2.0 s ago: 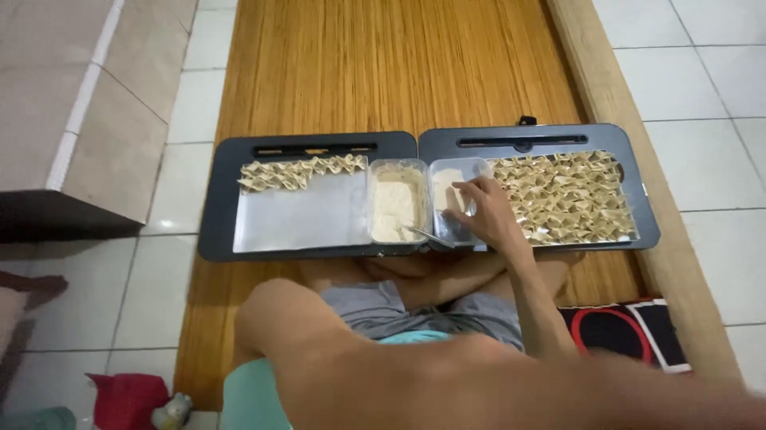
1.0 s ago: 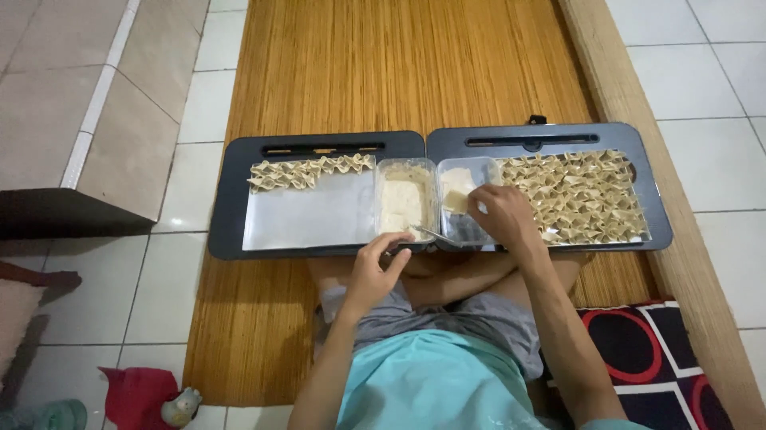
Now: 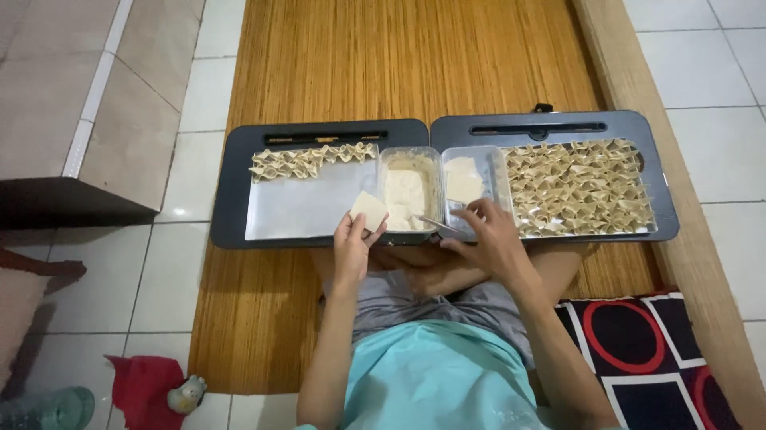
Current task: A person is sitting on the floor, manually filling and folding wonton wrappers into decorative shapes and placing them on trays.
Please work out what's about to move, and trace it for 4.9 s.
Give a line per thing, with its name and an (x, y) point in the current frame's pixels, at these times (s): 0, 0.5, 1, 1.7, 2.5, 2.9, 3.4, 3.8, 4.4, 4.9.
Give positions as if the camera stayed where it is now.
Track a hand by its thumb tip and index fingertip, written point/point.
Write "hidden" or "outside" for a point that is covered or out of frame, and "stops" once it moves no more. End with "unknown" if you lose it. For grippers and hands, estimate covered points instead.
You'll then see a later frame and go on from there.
square wonton wrapper: (369, 210) (380, 207) (377, 208) (385, 203) (395, 188) (395, 187) (394, 185) (391, 183) (395, 191) (392, 189)
metal spoon: (434, 223) (421, 210) (420, 199) (455, 172) (452, 181) (452, 178) (459, 171) (445, 180) (439, 191) (455, 182)
left hand: (363, 214)/(369, 203) (373, 216)/(374, 200) (374, 216)/(373, 200) (373, 217)/(372, 201) (381, 201)/(388, 188) (380, 203)/(387, 190) (380, 201)/(385, 186) (379, 198)/(379, 177) (374, 192)/(384, 178) (374, 196)/(383, 185)
right hand: (444, 236)/(455, 210) (424, 215)/(425, 209) (436, 189)/(432, 193) (501, 166)/(485, 172) (499, 170)/(485, 177) (497, 171)/(484, 175) (509, 167)/(493, 169) (494, 177)/(480, 178) (478, 197)/(467, 197) (501, 195)/(488, 190)

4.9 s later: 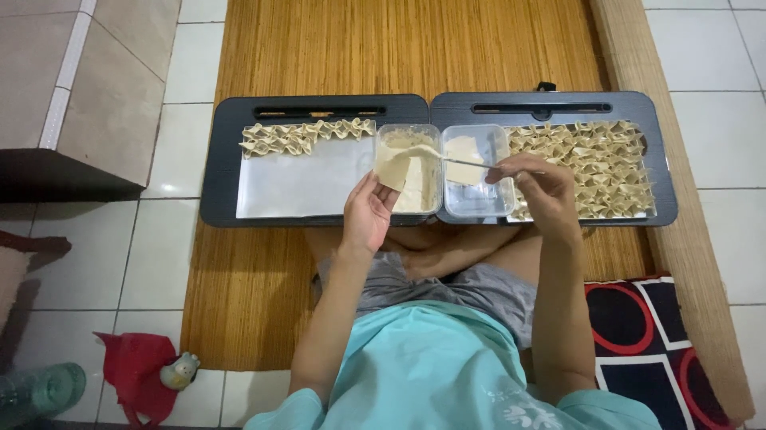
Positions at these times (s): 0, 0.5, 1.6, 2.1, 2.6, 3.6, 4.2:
right hand: (506, 177)/(493, 171) (511, 174)/(499, 170) (494, 180)/(482, 179) (506, 174)/(496, 170) (516, 183)/(505, 180) (498, 176)/(490, 174) (523, 171)/(510, 171)

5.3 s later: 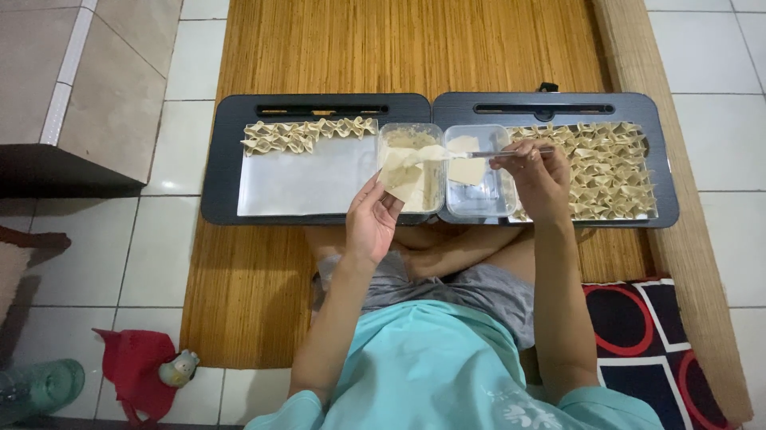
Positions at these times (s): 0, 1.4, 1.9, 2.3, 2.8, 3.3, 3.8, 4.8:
square wonton wrapper: (399, 177) (387, 176) (412, 194) (419, 198) (423, 199) stops
metal spoon: (473, 154) (436, 180) hidden hidden hidden hidden hidden hidden
left hand: (379, 186)/(386, 169) (384, 199)/(369, 161) (412, 209)/(391, 172) (421, 213)/(399, 181) (426, 209)/(402, 190) (426, 204)/(397, 179) (425, 201)/(397, 178) (428, 200)/(404, 179)
right hand: (534, 151)/(523, 154) (464, 172)/(458, 175) (446, 201)/(451, 182) (428, 226)/(434, 184) (434, 213)/(438, 204) (437, 207)/(451, 196) (436, 202)/(461, 177) (430, 202)/(454, 182)

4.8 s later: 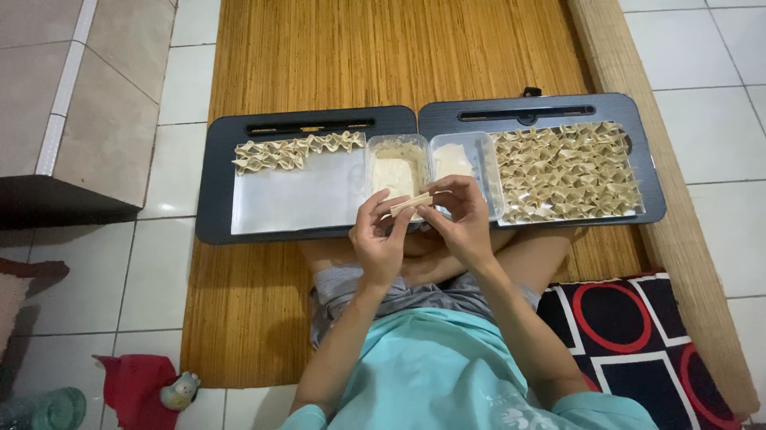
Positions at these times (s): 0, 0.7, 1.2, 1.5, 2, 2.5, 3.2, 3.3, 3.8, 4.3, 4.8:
left hand: (414, 208)/(389, 189) (421, 213)/(401, 193) (409, 212)/(396, 192) (405, 209)/(392, 189) (407, 217)/(388, 179) (430, 228)/(392, 180) (414, 210)/(391, 188) (413, 209)/(390, 189) (420, 214)/(399, 190) (411, 207)/(391, 187) (413, 206)/(390, 184)
right hand: (416, 210)/(439, 189) (416, 205)/(424, 192) (417, 208)/(421, 196) (425, 199)/(428, 195) (434, 193)/(435, 196) (433, 201)/(433, 202) (425, 206)/(418, 186) (412, 222)/(413, 183) (420, 207)/(423, 180) stops

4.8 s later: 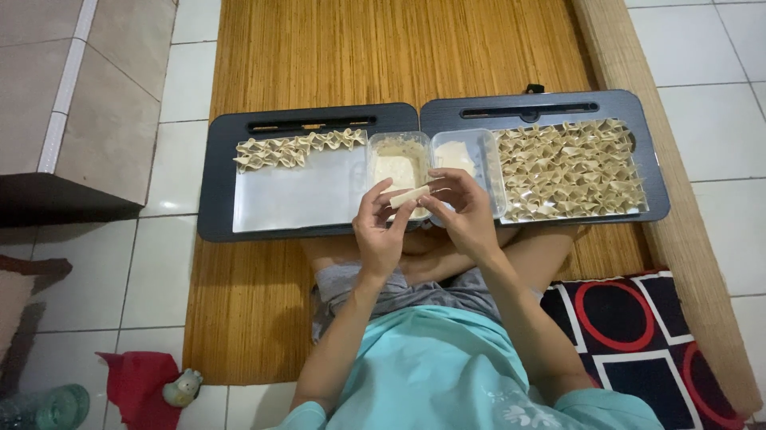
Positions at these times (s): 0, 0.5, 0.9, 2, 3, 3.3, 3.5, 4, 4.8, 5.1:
square wonton wrapper: (409, 197) (409, 199) (410, 200) (413, 204) (419, 204) (421, 203) (421, 205) (419, 209) (424, 197) (412, 200)
left hand: (414, 204)/(391, 181) (415, 204)/(392, 180) (414, 204)/(389, 180) (412, 206)/(386, 177) (419, 207)/(388, 174) (419, 207)/(382, 175) (419, 210)/(379, 175) (419, 214)/(372, 178) (414, 210)/(406, 174) (414, 204)/(408, 194)
right hand: (422, 199)/(428, 174) (432, 190)/(428, 190) (426, 203)/(426, 188) (429, 208)/(429, 190) (427, 221)/(427, 198) (426, 215)/(428, 196) (424, 215)/(425, 200) (420, 220)/(423, 206) (426, 195)/(427, 186) (420, 196)/(431, 181)

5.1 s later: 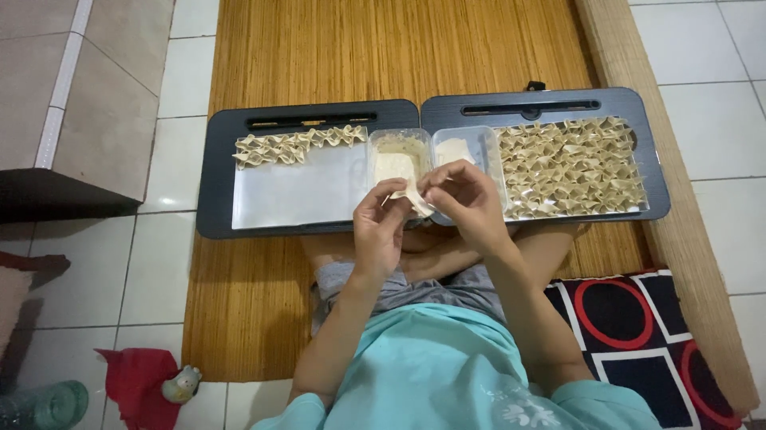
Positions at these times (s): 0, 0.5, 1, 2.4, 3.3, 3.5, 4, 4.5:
square wonton wrapper: (413, 197) (398, 192) (401, 194) (407, 207) (411, 217) (413, 216) (410, 211) (420, 208)
left hand: (416, 201)/(410, 191) (399, 194)/(392, 184) (397, 195)/(390, 190) (395, 210)/(406, 207) (402, 216)/(405, 211) (408, 214)/(409, 209) (406, 212)/(408, 209) (413, 214)/(415, 205)
right hand: (421, 193)/(433, 178) (423, 196)/(423, 203) (415, 202)/(419, 191) (428, 208)/(423, 202) (416, 230)/(418, 209) (418, 223)/(418, 206) (421, 214)/(423, 197) (429, 204)/(430, 197)

